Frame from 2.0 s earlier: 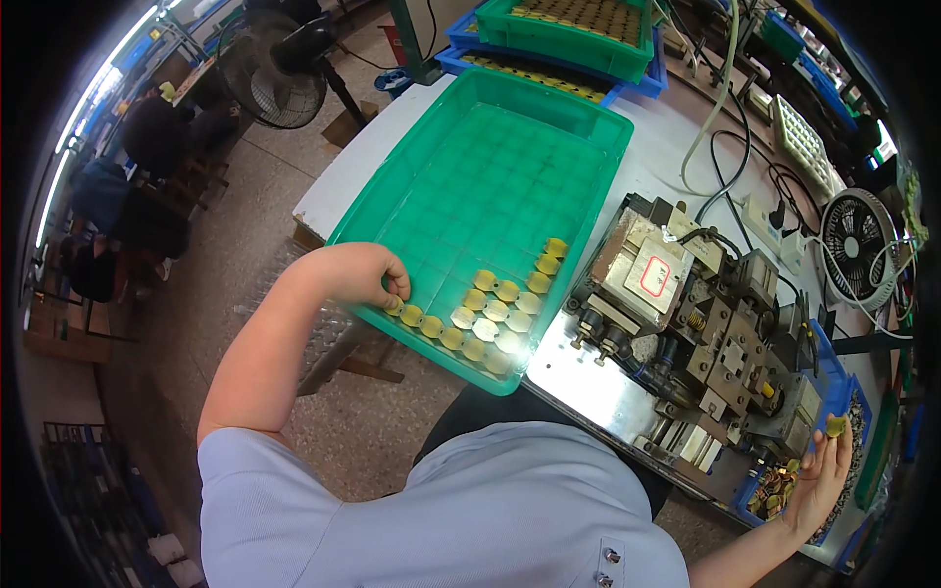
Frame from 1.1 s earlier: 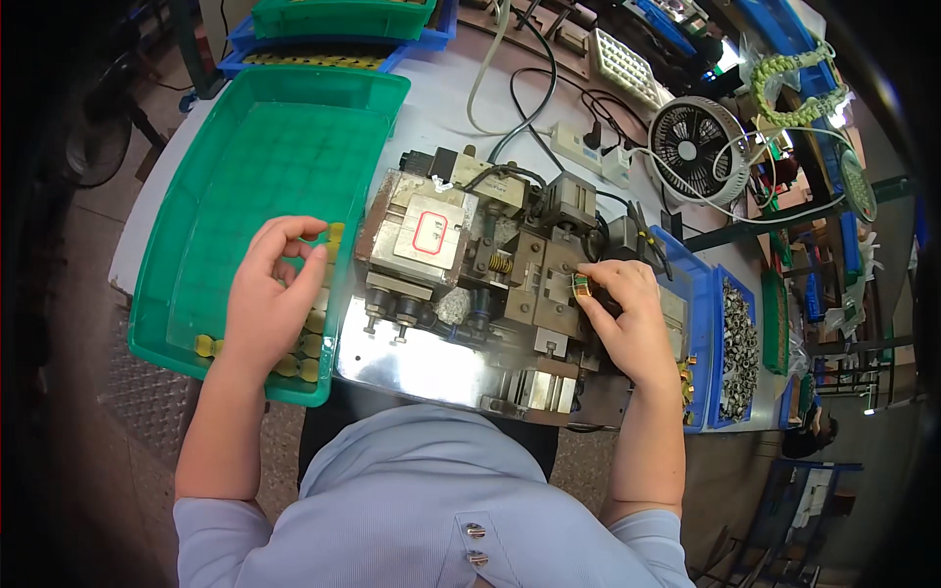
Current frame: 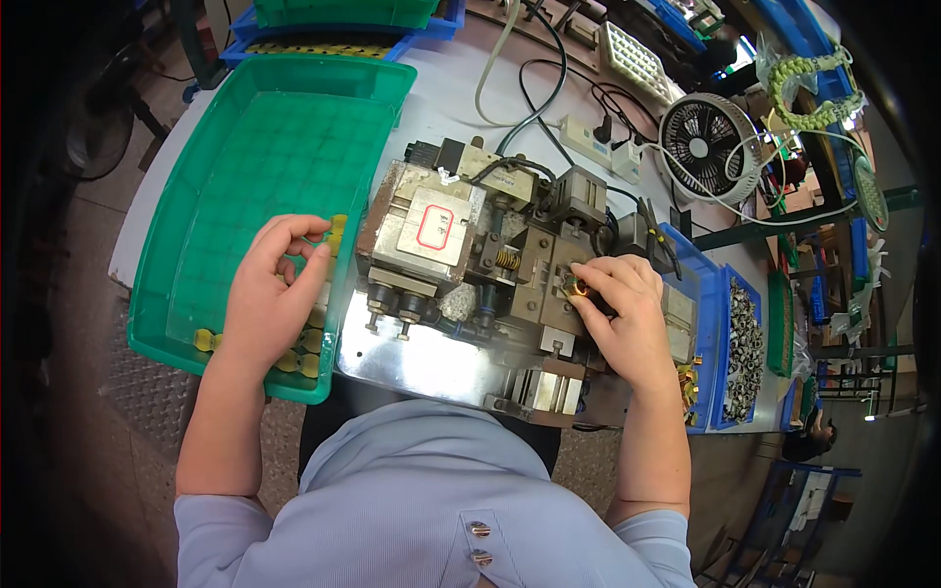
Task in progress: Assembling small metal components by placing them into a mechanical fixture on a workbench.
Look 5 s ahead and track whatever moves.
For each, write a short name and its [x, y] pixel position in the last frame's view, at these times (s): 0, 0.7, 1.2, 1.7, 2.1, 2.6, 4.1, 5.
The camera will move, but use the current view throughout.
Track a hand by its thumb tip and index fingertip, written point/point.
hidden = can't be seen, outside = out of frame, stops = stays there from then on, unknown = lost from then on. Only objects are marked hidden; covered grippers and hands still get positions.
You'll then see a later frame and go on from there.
yellow-taped copper coil component: [578, 285] [576, 286] [573, 282] [592, 290] [608, 297] [610, 299] [183, 306] [186, 317]
yellow-taped copper coil component: hidden hidden hidden hidden [685, 413] [696, 408] [711, 388] [690, 326]
left hand: [323, 256]/[327, 233] [325, 258]/[327, 240] [357, 238]/[364, 216] [553, 284]/[566, 268] [562, 287]/[569, 275] [571, 284]/[575, 272] [180, 324]/[186, 316] [182, 329]/[192, 310]
right hand: [581, 301]/[578, 273] [581, 300]/[575, 272] [591, 317]/[570, 279] [717, 369]/[722, 351] [681, 413]/[689, 408] [684, 406]/[693, 404] [704, 377]/[714, 375] [681, 338]/[702, 309]

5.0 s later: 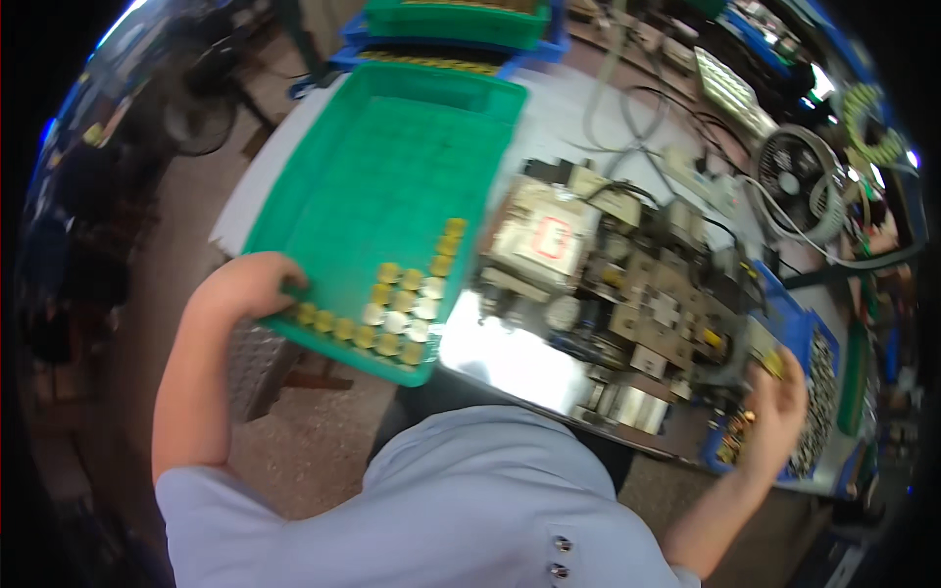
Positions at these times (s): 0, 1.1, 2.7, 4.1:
yellow-taped copper coil component: [770, 363] [674, 308] [669, 308] [663, 307]
left hand: [283, 300]/[295, 286] [442, 261]/[456, 235] [442, 263]/[454, 243] [656, 307]/[661, 297]
right hand: [761, 374]/[783, 347] [678, 325]/[677, 296] [675, 326]/[669, 298] [738, 421]/[741, 417]

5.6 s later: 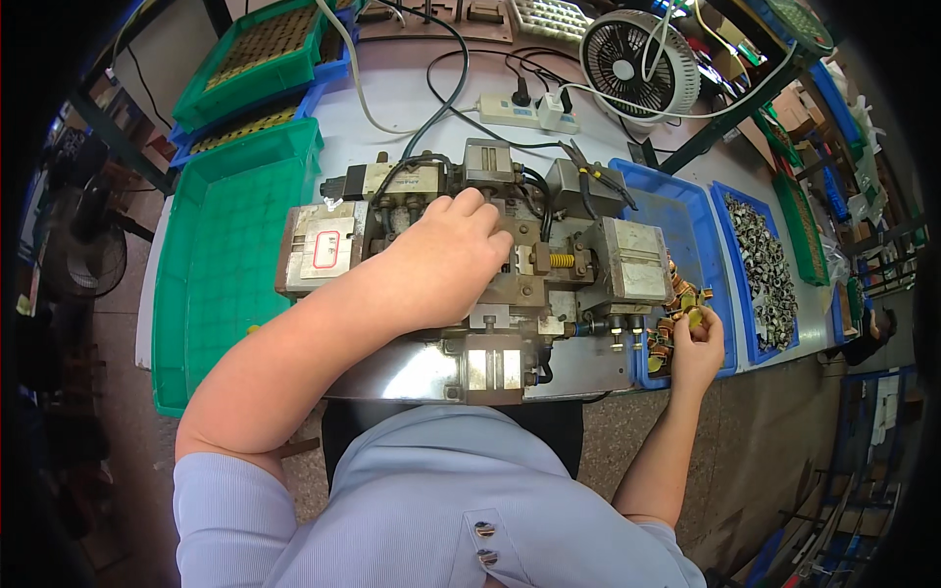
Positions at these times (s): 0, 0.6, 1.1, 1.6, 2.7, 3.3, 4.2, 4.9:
yellow-taped copper coil component: hidden hidden [499, 256] [507, 258] [371, 280] [200, 337] hidden [195, 392]
left hand: [475, 268]/[486, 251] [474, 268]/[486, 252] [479, 262]/[487, 249] [489, 262]/[498, 245] [366, 314]/[386, 262] [207, 348]/[208, 330] [188, 389]/[193, 387] [193, 398]/[200, 392]
right hand: [683, 323]/[696, 312] [683, 323]/[697, 312] [682, 323]/[696, 312] [680, 323]/[694, 311] [689, 322]/[702, 310] [697, 310]/[707, 297] stops

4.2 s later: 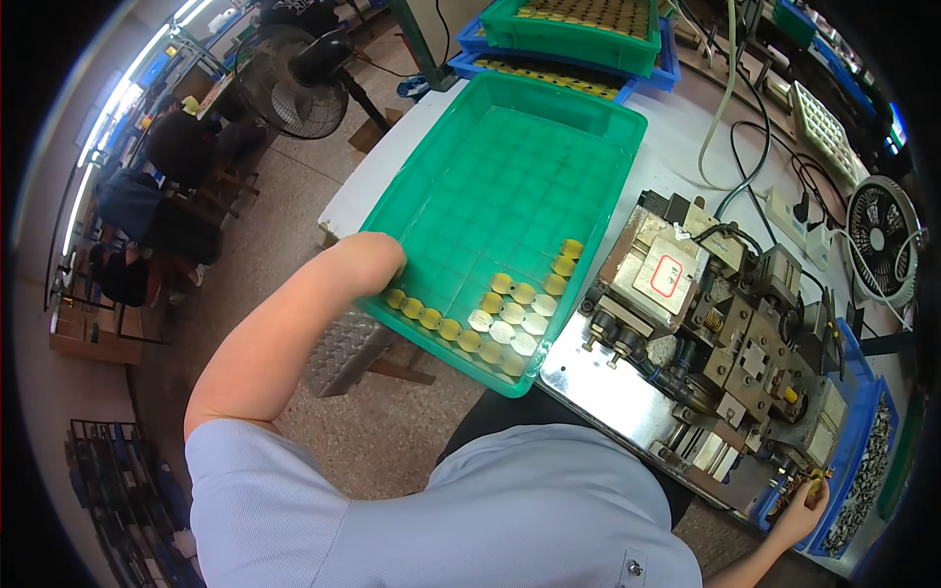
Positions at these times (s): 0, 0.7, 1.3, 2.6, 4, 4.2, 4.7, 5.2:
yellow-taped copper coil component: [815, 490] [815, 489] [817, 491] [783, 365] [758, 361] [754, 358] [754, 358] [760, 349]
left hand: [375, 279]/[379, 279] [375, 290]/[384, 287] [371, 283]/[382, 277] [548, 253]/[561, 230] [555, 262]/[571, 244] [557, 261]/[574, 243] [749, 352]/[770, 343] [743, 355]/[763, 347]
right hand: [810, 484]/[820, 479] [811, 485]/[821, 479] [814, 486]/[826, 478] [784, 379]/[798, 345] [764, 377]/[766, 347] [762, 390]/[760, 355] [762, 393]/[766, 356] [802, 527]/[800, 526]

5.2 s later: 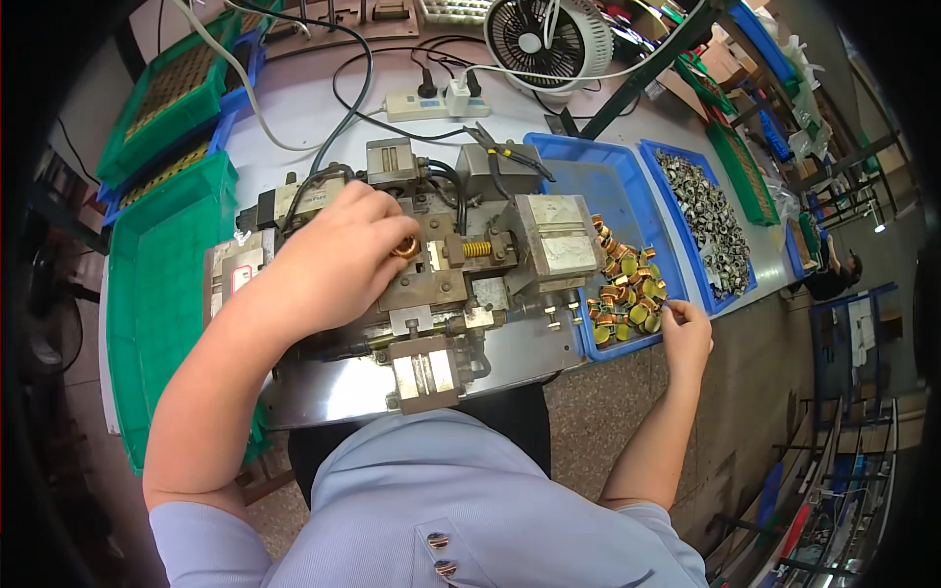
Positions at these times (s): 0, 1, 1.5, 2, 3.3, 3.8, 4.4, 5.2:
yellow-taped copper coil component: [404, 245] [187, 390] [199, 413] [203, 421] hidden hidden hidden hidden
yellow-taped copper coil component: [665, 306] [691, 278] [699, 243] [687, 238] [431, 246] [424, 251] [412, 258] [408, 256]
left hand: [392, 266]/[406, 241] [187, 399]/[185, 378] [199, 417]/[203, 406] [205, 425]/[209, 413] [150, 338]/[151, 379] [151, 338]/[152, 377] [151, 342]/[151, 375] [398, 264]/[407, 242]
right hand: [669, 312]/[670, 312] [687, 271]/[683, 270] [706, 246]/[692, 230] [697, 241]/[684, 217] [450, 259]/[426, 233] [438, 263]/[419, 238] [443, 270]/[409, 252] [644, 267]/[645, 238]

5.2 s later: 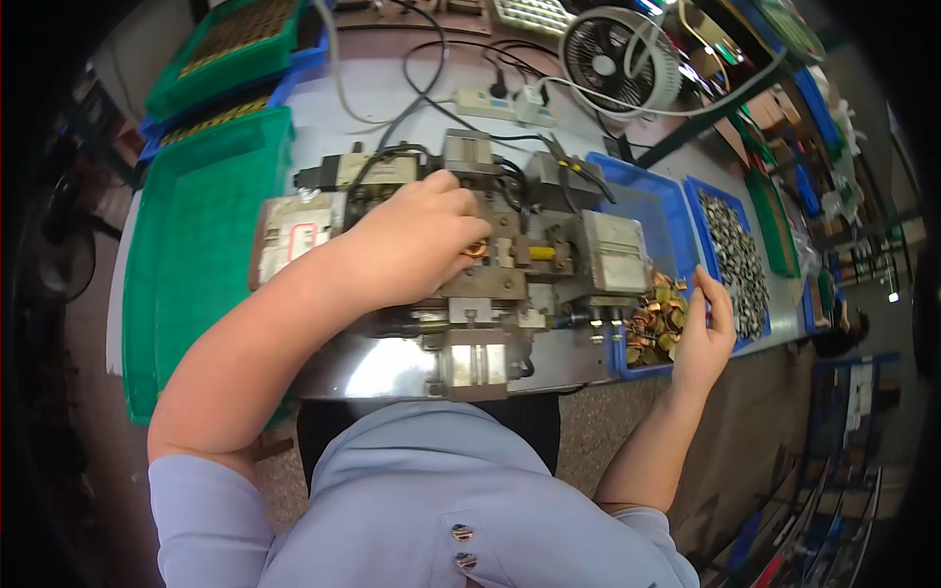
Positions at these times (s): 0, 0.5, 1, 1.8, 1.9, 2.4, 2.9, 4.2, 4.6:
yellow-taped copper coil component: [475, 247] [482, 215] [200, 279] [215, 340] [218, 344] [222, 353] [221, 353] hidden hidden
yellow-taped copper coil component: hidden [650, 303] hidden hidden hidden hidden [665, 296] [512, 235] [502, 241]
left hand: [464, 253]/[476, 233] [470, 233]/[478, 215] [196, 296]/[197, 272] [214, 348]/[216, 335] [216, 354]/[219, 342] [220, 360]/[225, 349] [219, 363]/[222, 349] [211, 302]/[210, 277] [216, 304]/[213, 281]
right hand: [685, 299]/[691, 272] [650, 313]/[657, 304] [644, 303]/[652, 280] [653, 305]/[660, 288] [654, 305]/[660, 288] [653, 301]/[660, 290] [657, 299]/[665, 294] [524, 251]/[514, 219] [512, 255]/[503, 226]

